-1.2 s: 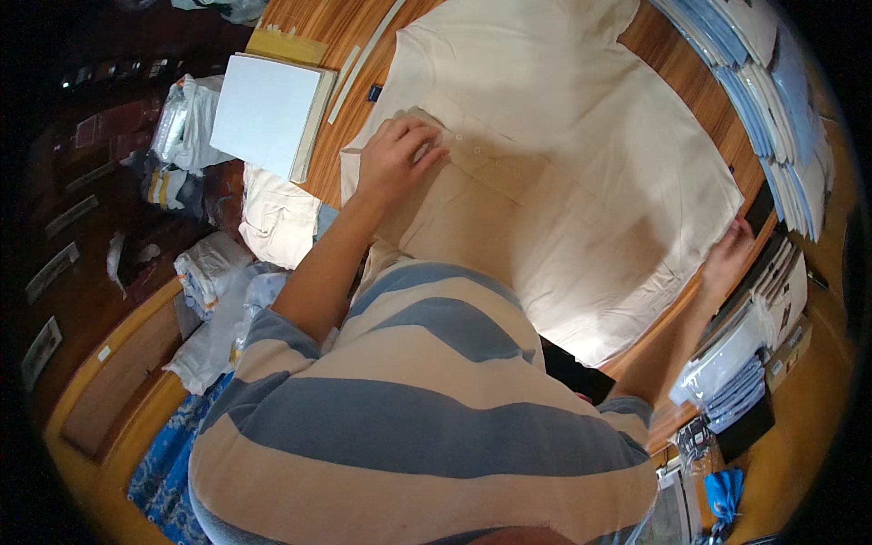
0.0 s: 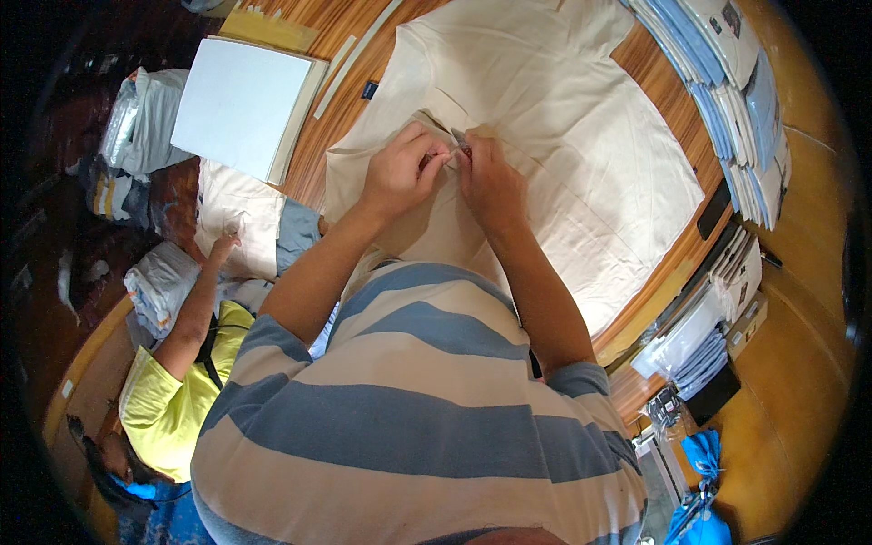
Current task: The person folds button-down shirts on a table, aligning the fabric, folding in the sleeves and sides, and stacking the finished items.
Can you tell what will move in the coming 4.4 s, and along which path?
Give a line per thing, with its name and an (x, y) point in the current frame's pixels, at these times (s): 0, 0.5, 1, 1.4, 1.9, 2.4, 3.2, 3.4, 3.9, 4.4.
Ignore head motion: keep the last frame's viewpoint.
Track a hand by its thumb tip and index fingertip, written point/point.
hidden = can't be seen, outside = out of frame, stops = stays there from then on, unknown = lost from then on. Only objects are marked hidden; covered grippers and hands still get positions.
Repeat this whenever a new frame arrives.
small dark thread snips: (461, 140) (641, 248) (669, 275) (668, 284) stops
left hand: (445, 158)/(439, 153) (343, 256)/(335, 256) (323, 274)/(314, 258) (394, 161)/(382, 153) (414, 133)/(411, 105) (420, 140)/(408, 127) (423, 119)/(419, 109) (419, 118)/(420, 108) (417, 123)/(424, 116) (421, 133)/(427, 125)
right hand: (458, 157)/(470, 139) (632, 231)/(645, 229) (668, 267)/(678, 274) (493, 186)/(497, 175) (424, 130)/(429, 120) (437, 112)/(446, 105) (455, 131)/(465, 119) (457, 144)/(467, 133) (462, 150)/(476, 145) (466, 149)/(479, 145)

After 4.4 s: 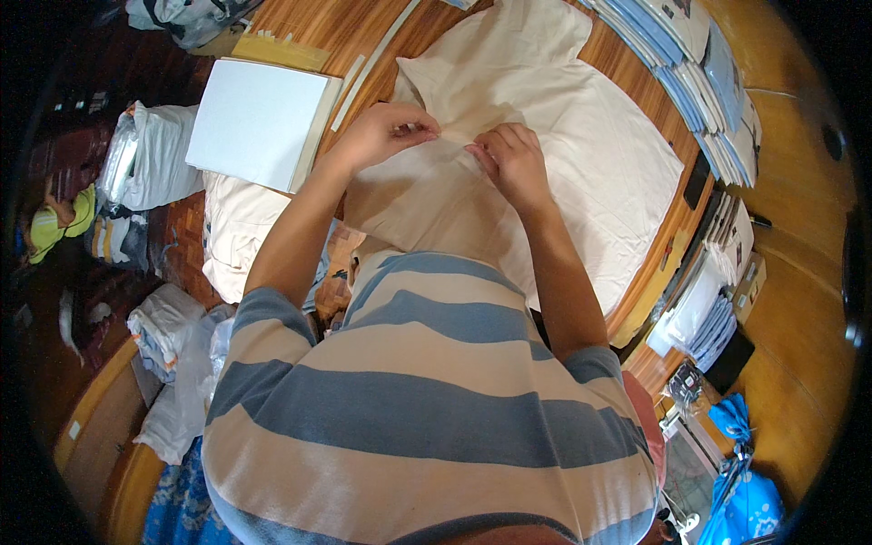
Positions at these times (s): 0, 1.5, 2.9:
left hand: (431, 137)/(435, 131) (432, 129)/(439, 107) outside
right hand: (472, 149)/(483, 143) (478, 147)/(492, 138) (705, 221)/(691, 210)

